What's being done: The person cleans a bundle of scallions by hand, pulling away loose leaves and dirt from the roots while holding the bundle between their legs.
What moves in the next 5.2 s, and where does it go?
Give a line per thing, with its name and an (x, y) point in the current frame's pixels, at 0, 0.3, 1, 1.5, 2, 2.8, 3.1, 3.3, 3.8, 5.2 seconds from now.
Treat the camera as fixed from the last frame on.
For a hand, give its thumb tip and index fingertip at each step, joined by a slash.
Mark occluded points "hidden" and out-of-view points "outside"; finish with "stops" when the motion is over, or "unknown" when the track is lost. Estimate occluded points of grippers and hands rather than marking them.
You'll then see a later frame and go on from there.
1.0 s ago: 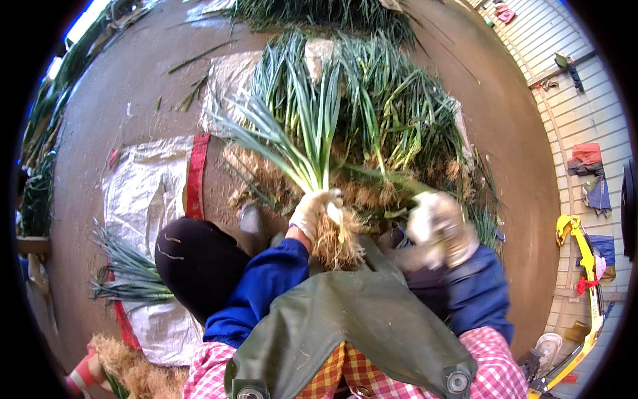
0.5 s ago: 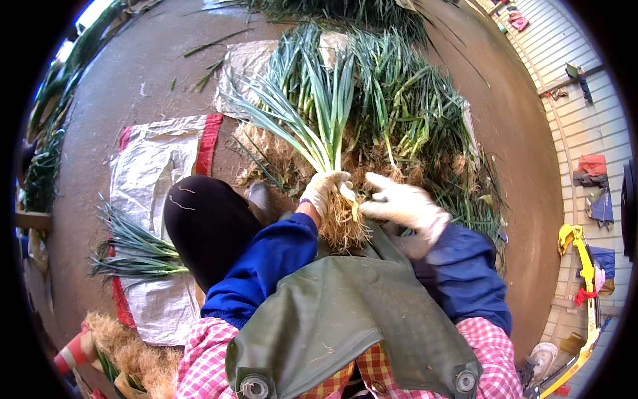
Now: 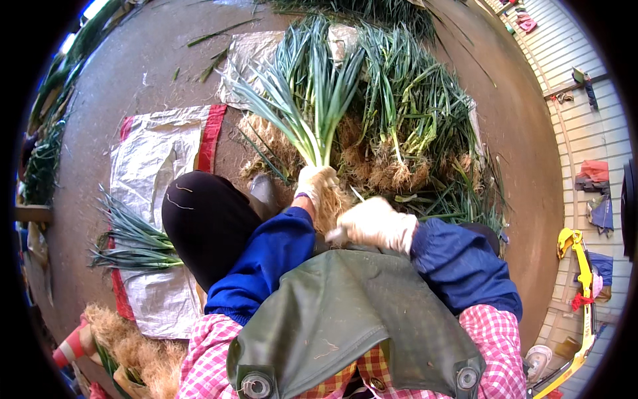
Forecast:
large bundle of cleaned scallions: (313, 148) (322, 151) (320, 149) (326, 140) (321, 141) (323, 139) (323, 140) (323, 143) (326, 142) (334, 141)
small bunch of untrimmed scallions: (392, 122) (392, 122) (391, 113) (399, 113) (399, 102) (395, 113) (384, 118) (382, 117) (381, 117) (395, 120)
left hand: (335, 169)/(332, 173) (341, 167)/(340, 171) (340, 170)/(344, 168) (338, 158)/(346, 157) (337, 162)/(346, 161) (339, 163)/(346, 162) (336, 163)/(343, 163) (337, 164)/(341, 165) (342, 166)/(349, 166) (343, 159)/(349, 163)
right hand: (349, 233)/(347, 231) (381, 221)/(382, 208) (387, 142)/(400, 134) (369, 142)/(364, 144) (383, 123)/(374, 129) (380, 138)/(374, 143) (363, 155)/(359, 159) (368, 150)/(361, 152) (362, 137)/(350, 134) (373, 149)/(366, 151)

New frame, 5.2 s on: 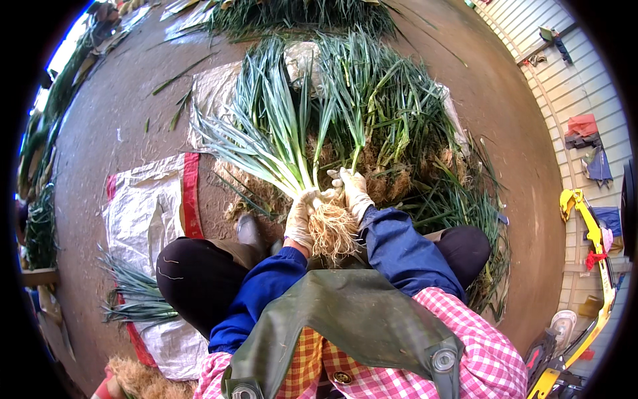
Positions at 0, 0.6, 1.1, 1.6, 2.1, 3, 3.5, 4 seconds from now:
small bunch of untrimmed scallions: (357, 135) (341, 131) (330, 131) (337, 134) (328, 132) (340, 132) (372, 153) (502, 235)
left hand: (310, 191)/(317, 192) (311, 198)/(312, 202) (315, 203)/(319, 207) (312, 198)/(316, 199) (310, 199)/(319, 199) (310, 198)/(316, 196) (313, 194)/(317, 193) (320, 194)/(324, 195)
right hand: (342, 167)/(336, 171) (324, 156)/(322, 164) (319, 161)/(315, 166) (324, 164)/(322, 172) (322, 158)/(314, 161) (325, 168)/(328, 168) (373, 185)/(371, 201) (511, 270)/(513, 269)

